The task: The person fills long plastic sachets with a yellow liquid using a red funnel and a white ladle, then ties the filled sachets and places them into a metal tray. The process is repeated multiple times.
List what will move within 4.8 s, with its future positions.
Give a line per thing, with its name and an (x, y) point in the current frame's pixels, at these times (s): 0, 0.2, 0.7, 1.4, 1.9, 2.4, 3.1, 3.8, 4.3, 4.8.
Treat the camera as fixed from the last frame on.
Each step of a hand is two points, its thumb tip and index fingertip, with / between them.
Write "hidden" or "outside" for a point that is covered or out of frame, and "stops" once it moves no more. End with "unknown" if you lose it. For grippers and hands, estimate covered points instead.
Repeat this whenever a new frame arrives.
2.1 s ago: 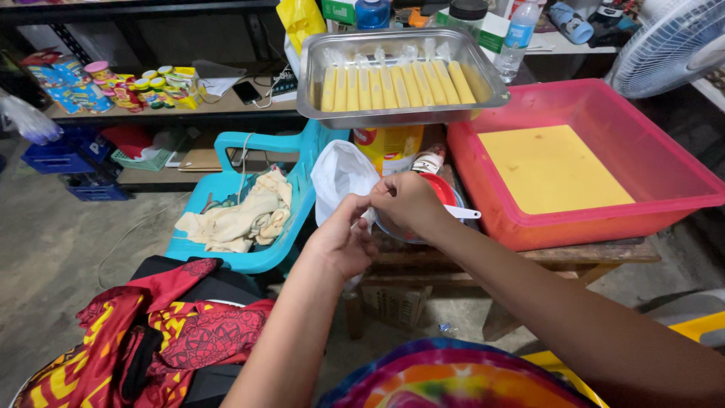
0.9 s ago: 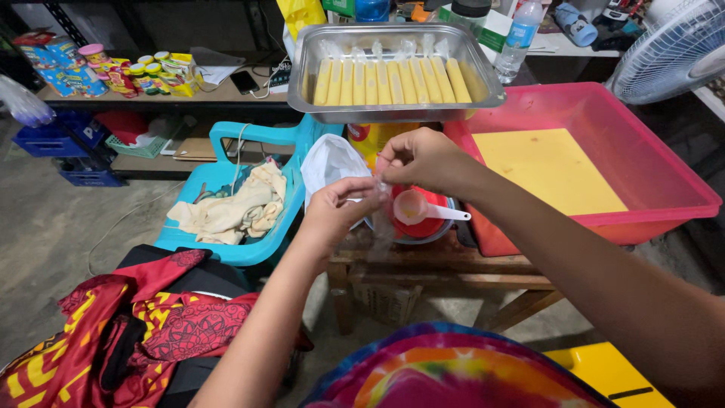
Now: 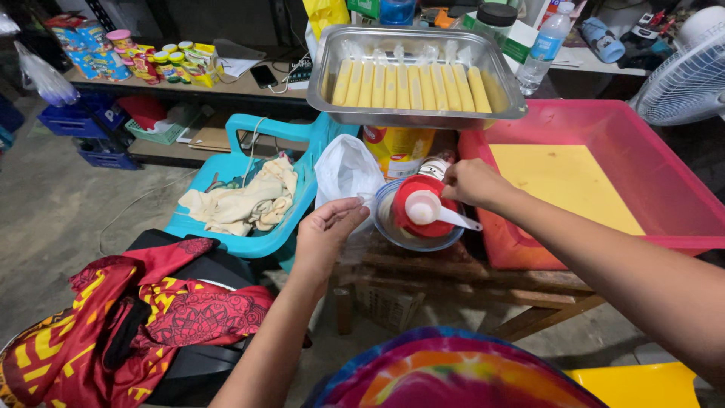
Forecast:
red funnel: (423, 205) (419, 198) (434, 173) (433, 176) (458, 180) (605, 168) (722, 177) outside outside outside
white plastic ladle: (433, 211) (429, 204) (449, 173) (451, 175) (475, 176) (643, 161) (652, 173) (678, 150) (655, 152) (662, 143)
long clear plastic sachet: (358, 236) (357, 240) (376, 245) (383, 254) (410, 273) (482, 279) (573, 279) (605, 265) (616, 264) (616, 261)
left hand: (364, 213)/(363, 202) (365, 220)/(365, 209) (390, 220)/(388, 215) (407, 216)/(405, 211) (430, 217)/(431, 211) (524, 216)/(510, 219) (590, 224)/(559, 221) (625, 203)/(582, 203) (638, 207)/(602, 200) (633, 205)/(602, 201)
right hand: (448, 193)/(449, 185) (441, 188)/(451, 180) (461, 160)/(469, 169) (458, 163)/(462, 170) (476, 146)/(478, 172) (582, 151)/(585, 167) (621, 185)/(629, 178) (621, 163)/(627, 158) (601, 158)/(610, 164) (562, 151)/(568, 157)

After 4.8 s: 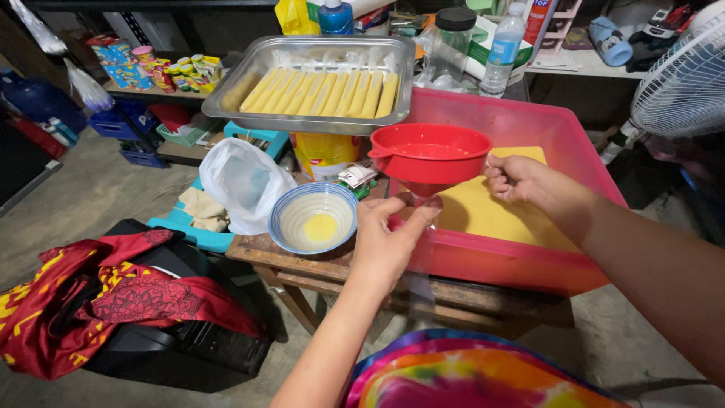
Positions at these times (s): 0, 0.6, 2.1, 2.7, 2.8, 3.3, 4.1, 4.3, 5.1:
red funnel: (429, 158) (405, 192) (254, 134) (164, 136) (160, 137) (163, 139) (117, 137) (131, 124) (210, 124)
white plastic ladle: (510, 149) (477, 131) (189, 117) outside outside outside (130, 127) (152, 109) (235, 116)
long clear plastic sachet: (421, 270) (397, 282) (310, 237) (267, 235) (266, 236) (261, 234) (240, 232) (234, 225) (229, 238)
left hand: (435, 212)/(424, 207) (411, 235)/(397, 230) (322, 172)/(325, 167) (279, 168)/(289, 169) (276, 169)/(287, 168) (273, 171)/(282, 172) (249, 173)/(264, 165) (237, 168)/(256, 157) (238, 188)/(254, 185)
right hand: (491, 159)/(494, 165) (504, 144)/(496, 153) (377, 110)/(389, 100) (279, 126)/(274, 110) (270, 129)/(265, 110) (249, 128)/(255, 113) (288, 61)/(296, 84) (281, 75)/(284, 91) (314, 88)/(312, 98)

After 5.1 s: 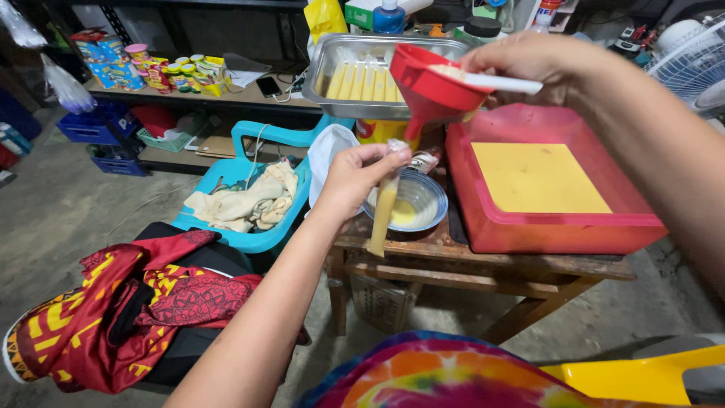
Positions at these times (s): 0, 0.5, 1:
red funnel: (436, 87) (408, 188) (412, 194)
white plastic ladle: (470, 78) (414, 190) (419, 197)
left hand: (403, 156)/(408, 156) (389, 167)/(392, 162) (395, 174)/(396, 168)
right hand: (469, 66)/(457, 77) (425, 166)/(419, 165) (416, 147)/(410, 146)

